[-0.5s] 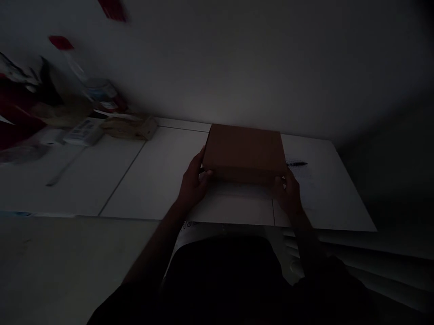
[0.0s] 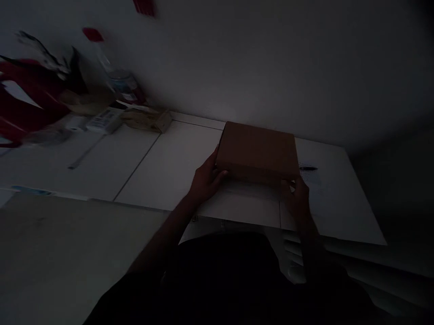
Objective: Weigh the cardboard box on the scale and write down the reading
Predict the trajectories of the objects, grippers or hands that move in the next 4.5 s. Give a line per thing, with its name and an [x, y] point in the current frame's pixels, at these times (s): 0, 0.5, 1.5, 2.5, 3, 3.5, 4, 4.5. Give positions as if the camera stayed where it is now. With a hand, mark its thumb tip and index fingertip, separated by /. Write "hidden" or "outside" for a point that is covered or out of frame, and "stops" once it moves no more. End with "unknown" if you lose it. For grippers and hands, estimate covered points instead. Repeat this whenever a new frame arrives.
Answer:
brown cardboard box: [258, 153] [258, 153] [239, 139] [158, 143] [162, 150] stops
left hand: [227, 171]/[221, 147] [226, 170]/[223, 149] [204, 162]/[202, 148] [125, 175]/[122, 170] [130, 178]/[127, 172] unknown
right hand: [281, 180]/[283, 173] [282, 181]/[283, 177] [267, 169]/[274, 144] [190, 161]/[192, 133] [189, 163]/[193, 135] [190, 163]/[192, 135] [192, 163]/[193, 136] [193, 161]/[194, 134]

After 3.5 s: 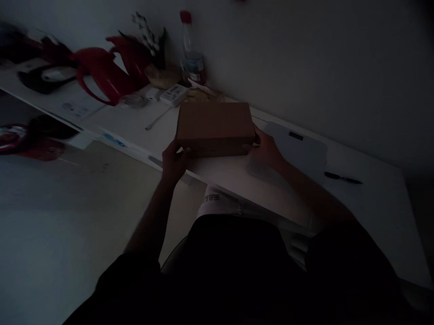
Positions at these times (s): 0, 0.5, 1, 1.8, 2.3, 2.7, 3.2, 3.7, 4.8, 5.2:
brown cardboard box: [215, 129] [215, 129] [216, 130] [269, 134] stops
black pen: [342, 178] [342, 178] [342, 178] [342, 178] [342, 178] [342, 178] [342, 178] [350, 177] [401, 198] [391, 197]
right hand: [239, 145]/[245, 120] [240, 146]/[245, 121] [242, 144]/[247, 120] [280, 145]/[267, 147] [316, 155]/[299, 159] [354, 163]/[335, 167] [351, 182]/[344, 175] [355, 181]/[350, 179] [357, 183]/[351, 193] [346, 182]/[348, 194]

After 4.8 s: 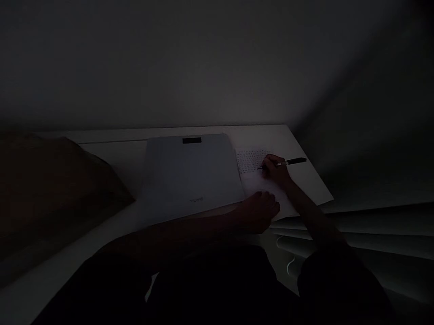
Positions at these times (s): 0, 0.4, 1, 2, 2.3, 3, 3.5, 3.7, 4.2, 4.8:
black pen: [285, 162] [281, 164] [278, 163] [278, 162] [281, 162] [279, 162] [291, 160] [292, 161] [275, 165] [272, 166]
left hand: [270, 215]/[273, 208] [270, 214]/[273, 208] [271, 214]/[274, 207] [270, 214]/[273, 208] [269, 214]/[273, 208] [270, 213]/[273, 208] [269, 213]/[273, 208] [269, 213]/[272, 208] [269, 214]/[275, 205] [264, 229]/[272, 221]
right hand: [262, 159]/[265, 167] [256, 162]/[264, 170] [256, 163]/[264, 169] [257, 162]/[264, 169] [258, 161]/[265, 168] [258, 161]/[265, 169] [267, 152]/[272, 162] [274, 148]/[278, 153] [278, 155]/[269, 149] [273, 156]/[265, 151]

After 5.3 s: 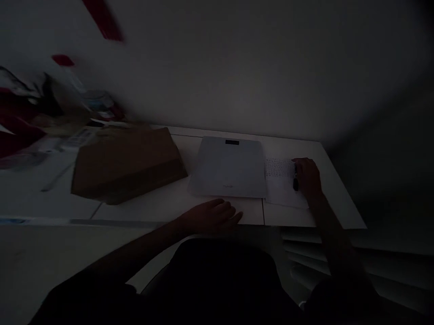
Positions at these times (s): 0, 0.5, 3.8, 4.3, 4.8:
brown cardboard box: [129, 164] [129, 164] [127, 163] [128, 165] [120, 163]
left hand: [231, 219]/[240, 217] [173, 205]/[185, 199] [77, 180]/[92, 167] [80, 181]/[89, 168] [65, 180]/[81, 168]
right hand: [298, 162]/[291, 161] [220, 193]/[213, 190] [163, 151]/[167, 148] [162, 151]/[166, 148] [158, 149]/[165, 144]

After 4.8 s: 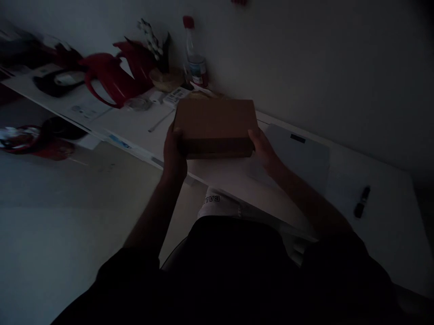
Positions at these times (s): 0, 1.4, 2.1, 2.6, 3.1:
brown cardboard box: [215, 128] [302, 145] [307, 151] stops
left hand: [180, 129]/[186, 122] [272, 135]/[273, 124] [277, 142]/[280, 131] [279, 142]/[281, 136] [281, 145]/[280, 138]
right hand: [248, 126]/[243, 121] [349, 162]/[329, 148] [355, 172]/[333, 159] [353, 173]/[333, 159] [351, 175]/[332, 160]

